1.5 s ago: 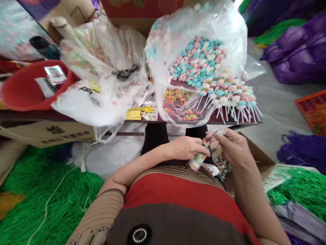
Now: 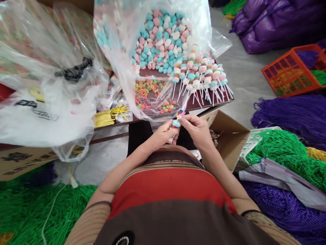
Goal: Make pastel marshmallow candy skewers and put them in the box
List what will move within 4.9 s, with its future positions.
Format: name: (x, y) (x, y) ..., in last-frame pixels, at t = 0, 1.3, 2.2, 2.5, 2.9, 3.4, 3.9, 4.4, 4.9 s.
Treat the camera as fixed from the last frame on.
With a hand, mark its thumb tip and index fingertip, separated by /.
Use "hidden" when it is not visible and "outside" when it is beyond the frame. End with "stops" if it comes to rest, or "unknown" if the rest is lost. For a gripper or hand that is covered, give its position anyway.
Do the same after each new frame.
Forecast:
pastel marshmallow skewer: hidden hidden (195, 62) (204, 25) (154, 59) (152, 76) (154, 73) (150, 68) (140, 62)
clear printed candy wrapper: hidden hidden hidden hidden hidden hidden (122, 94) (123, 94) (140, 94)
left hand: (180, 130)/(178, 129) (178, 125)/(184, 126) (114, 95)/(119, 92) (117, 89)/(118, 89) (143, 98)/(144, 92) (129, 100)/(127, 100) (125, 97)/(126, 98) (121, 90)/(125, 94) (137, 98)/(143, 98)

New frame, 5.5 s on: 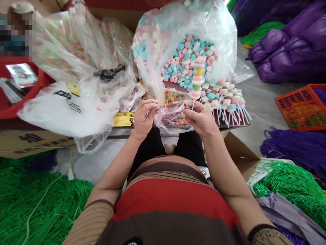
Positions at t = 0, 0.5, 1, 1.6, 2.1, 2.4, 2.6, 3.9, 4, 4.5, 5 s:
pastel marshmallow skewer: (198, 80) (194, 91) (200, 89) (197, 96) (194, 96) (193, 94) (193, 96) (197, 98) (199, 102) (189, 95) (193, 115)
clear printed candy wrapper: (172, 109) (177, 115) (179, 119) (179, 122) (176, 120) (176, 122) (176, 122) (177, 120) (176, 120) (172, 112) (169, 111)
left hand: (158, 108)/(158, 108) (167, 111)/(163, 117) (179, 123)/(175, 118) (179, 118)/(168, 126) (172, 113)/(166, 124) (174, 113)/(170, 119) (171, 111)/(166, 121) (172, 114)/(171, 120) (170, 114)/(169, 122) (161, 107)/(158, 119) (156, 105)/(154, 120)
right hand: (183, 109)/(185, 107) (190, 111)/(191, 119) (185, 111)/(189, 115) (186, 116)/(191, 121) (184, 113)/(186, 118) (184, 117)/(183, 113) (185, 115)/(185, 118) (186, 112)/(188, 123) (186, 112)/(188, 123) (187, 114)/(185, 114) (204, 126)/(199, 130)

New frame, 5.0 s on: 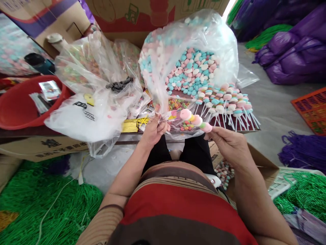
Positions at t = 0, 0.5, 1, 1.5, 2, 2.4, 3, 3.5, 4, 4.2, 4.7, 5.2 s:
pastel marshmallow skewer: (196, 120) (207, 123) (203, 127) (202, 133) (196, 136) (189, 132) (179, 97) (178, 88) (172, 94) (172, 98) (168, 93) (199, 112)
clear printed candy wrapper: (173, 117) (177, 121) (178, 124) (179, 128) (182, 133) (182, 131) (172, 93) (176, 85) (171, 92) (171, 97) (168, 93) (199, 112)
left hand: (161, 112)/(158, 126) (166, 112)/(161, 122) (166, 112)/(162, 122) (168, 119)/(164, 127) (171, 124)/(167, 132) (172, 123)/(169, 130) (183, 90)/(179, 100) (182, 100)/(182, 105) (184, 102)/(182, 108) (186, 108)/(176, 119) (180, 99)/(181, 103) (196, 130)/(190, 137)
right hand: (208, 132)/(204, 136) (223, 130)/(223, 129) (220, 133)/(218, 133) (223, 137)/(222, 141) (213, 138)/(215, 141) (208, 137)/(208, 137) (190, 111)/(189, 112) (186, 109)/(182, 116) (184, 114)/(183, 105) (183, 116)/(181, 105) (177, 120)/(173, 118) (195, 118)/(189, 114)

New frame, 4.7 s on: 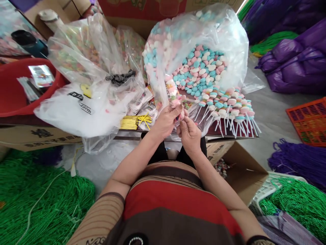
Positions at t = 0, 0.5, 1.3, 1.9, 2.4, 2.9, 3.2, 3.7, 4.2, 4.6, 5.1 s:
pastel marshmallow skewer: (173, 92) (206, 117) (140, 97) (126, 98) (137, 97) (149, 96) (157, 100) (157, 98) (150, 97) (149, 121) (154, 125)
clear printed candy wrapper: (173, 92) (206, 117) (140, 97) (126, 98) (137, 97) (149, 96) (157, 100) (157, 98) (150, 97) (149, 121) (154, 125)
gold twist tie: hidden hidden hidden (147, 116) (147, 111) (149, 111) (153, 115) (156, 111) (152, 112) stops
left hand: (186, 100)/(186, 104) (202, 135)/(193, 141) (143, 108)/(143, 116) (132, 105)/(134, 114) unknown
right hand: (180, 121)/(175, 119) (201, 123)/(194, 117) (149, 110)/(146, 109) (149, 113)/(149, 115) (151, 112)/(151, 118) (150, 109)/(151, 114) (150, 112)/(155, 116) (154, 110)/(159, 115) (152, 114)/(153, 117) (156, 106)/(155, 109) (150, 117)/(152, 119)

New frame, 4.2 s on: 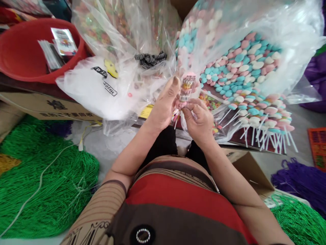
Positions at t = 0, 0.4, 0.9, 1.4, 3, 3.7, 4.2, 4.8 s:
pastel marshmallow skewer: (187, 86) (186, 115) (185, 120) (198, 134) hidden hidden hidden hidden
clear printed candy wrapper: (187, 86) (186, 115) (185, 120) (198, 134) hidden hidden hidden hidden
clear printed candy wrapper: hidden hidden hidden hidden hidden (174, 95) (202, 113) (212, 117)
left hand: (174, 75)/(190, 75) (180, 103)/(195, 129) (170, 92)/(193, 115) (195, 98)/(197, 119) (170, 107)/(171, 107) (169, 96)/(171, 95) (194, 112)/(200, 109) (208, 115)/(207, 109)
right hand: (183, 107)/(182, 110) (193, 99)/(189, 102) (187, 111)/(185, 112) (197, 105)/(192, 109) unknown

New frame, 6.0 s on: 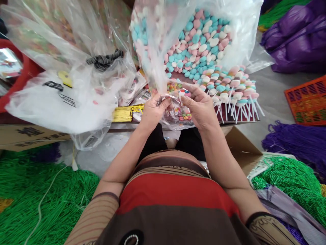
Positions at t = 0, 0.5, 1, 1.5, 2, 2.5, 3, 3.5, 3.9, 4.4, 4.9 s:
clear printed candy wrapper: (174, 97) (179, 105) (188, 108) (184, 105) (183, 108) (180, 106) (183, 106) (178, 109) (181, 108) stops
pastel marshmallow skewer: hidden hidden hidden hidden (265, 60) (206, 103) (213, 102) (204, 109) (223, 107) (205, 110) (207, 110)
left hand: (173, 95)/(171, 100) (178, 101)/(172, 110) (185, 103)/(178, 111) (176, 92)/(168, 104) (160, 85)/(163, 98) (159, 87)/(163, 101) (163, 91)/(168, 103) (166, 94)/(171, 103) (168, 95)/(170, 105) (171, 97)/(173, 105) (171, 97)/(173, 107)
right hand: (180, 92)/(179, 86) (186, 99)/(184, 98) (199, 99)/(203, 117) (228, 89)/(231, 95) (255, 83)/(247, 89) (225, 118)/(219, 118) (228, 117)/(222, 117) (227, 114)/(223, 114) (233, 113)/(232, 113) (229, 112)/(227, 114) (229, 115)/(225, 118)

